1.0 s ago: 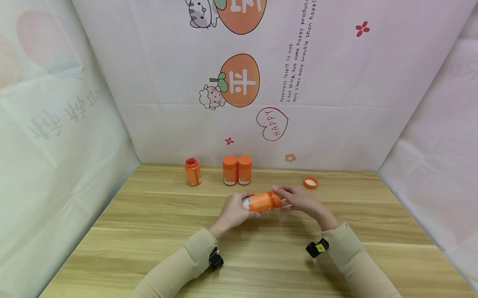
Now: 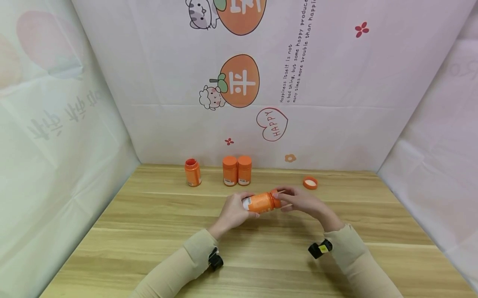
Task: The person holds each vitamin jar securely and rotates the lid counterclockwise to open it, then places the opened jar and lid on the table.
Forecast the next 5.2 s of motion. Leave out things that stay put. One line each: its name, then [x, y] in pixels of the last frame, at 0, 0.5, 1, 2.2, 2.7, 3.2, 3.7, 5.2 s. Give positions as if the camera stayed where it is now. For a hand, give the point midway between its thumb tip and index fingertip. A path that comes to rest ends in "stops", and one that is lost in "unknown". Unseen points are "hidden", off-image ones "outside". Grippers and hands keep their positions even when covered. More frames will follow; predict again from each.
orange vitamin jar: [258, 203] [257, 202] [258, 202] [258, 200] [259, 198] [257, 196] [255, 194] [241, 191]
orange jar lid: [276, 199] [275, 198] [276, 198] [279, 195] [279, 194] [280, 194] [282, 194] [289, 201]
left hand: [262, 206] [262, 205] [262, 206] [262, 204] [262, 203] [260, 201] [258, 200] [246, 197]
right hand: [278, 194] [279, 195] [278, 196] [280, 195] [282, 193] [285, 192] [287, 192] [293, 200]

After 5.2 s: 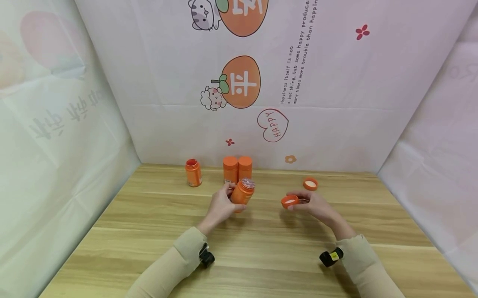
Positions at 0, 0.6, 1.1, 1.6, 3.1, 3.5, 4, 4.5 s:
orange vitamin jar: [242, 191] [236, 189] [230, 189] [221, 186] [201, 184] [196, 183] [193, 182] [191, 181]
orange jar lid: [290, 201] [295, 200] [298, 200] [300, 200] [308, 198] [309, 197] stops
left hand: [247, 197] [241, 195] [235, 193] [227, 191] [208, 187] [202, 185] [198, 183] [196, 183]
right hand: [293, 201] [297, 200] [300, 199] [303, 199] [310, 197] [312, 197] stops

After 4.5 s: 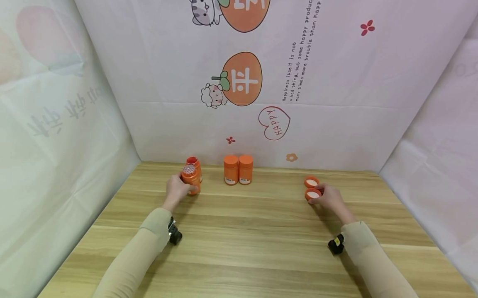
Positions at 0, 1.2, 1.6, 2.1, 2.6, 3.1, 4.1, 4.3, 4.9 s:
left hand: [196, 182] [193, 184] [192, 184] [191, 184] [191, 185] [189, 188] [192, 197] [194, 199] [202, 199]
right hand: [317, 195] [319, 194] [320, 194] [320, 194] [321, 194] [324, 196] [324, 203] [321, 205] [313, 205]

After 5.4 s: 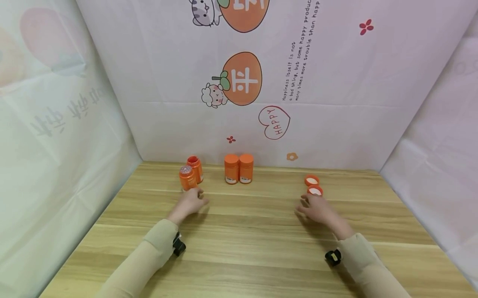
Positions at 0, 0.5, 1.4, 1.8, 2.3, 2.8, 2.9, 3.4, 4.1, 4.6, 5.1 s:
left hand: [210, 195] [219, 192] [229, 186] [229, 182] [231, 177] [235, 175] stops
right hand: [304, 202] [297, 198] [288, 195] [285, 193] [282, 193] unknown

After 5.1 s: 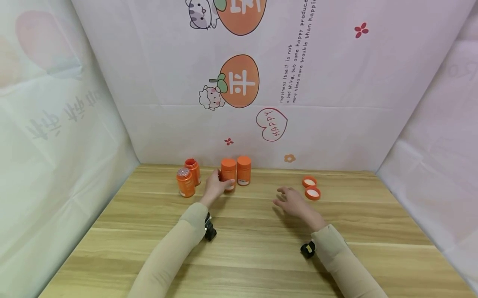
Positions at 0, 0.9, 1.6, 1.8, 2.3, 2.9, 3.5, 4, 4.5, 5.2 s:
orange vitamin jar: [229, 176] [232, 181] [237, 185] [238, 186] [240, 188] [244, 190] [247, 194] [251, 197] [254, 199] [255, 202]
orange jar lid: [229, 163] [234, 169] [241, 174] [242, 175] [245, 176] [250, 180] [255, 184] [260, 188] [264, 192] [267, 196]
left hand: [234, 177] [237, 185] [241, 188] [242, 189] [244, 190] [247, 194] [251, 196] [255, 200] [257, 203] [259, 207]
right hand: [280, 195] [278, 195] [276, 193] [275, 192] [273, 191] [272, 188] [273, 185] [271, 183] [267, 185] [265, 191]

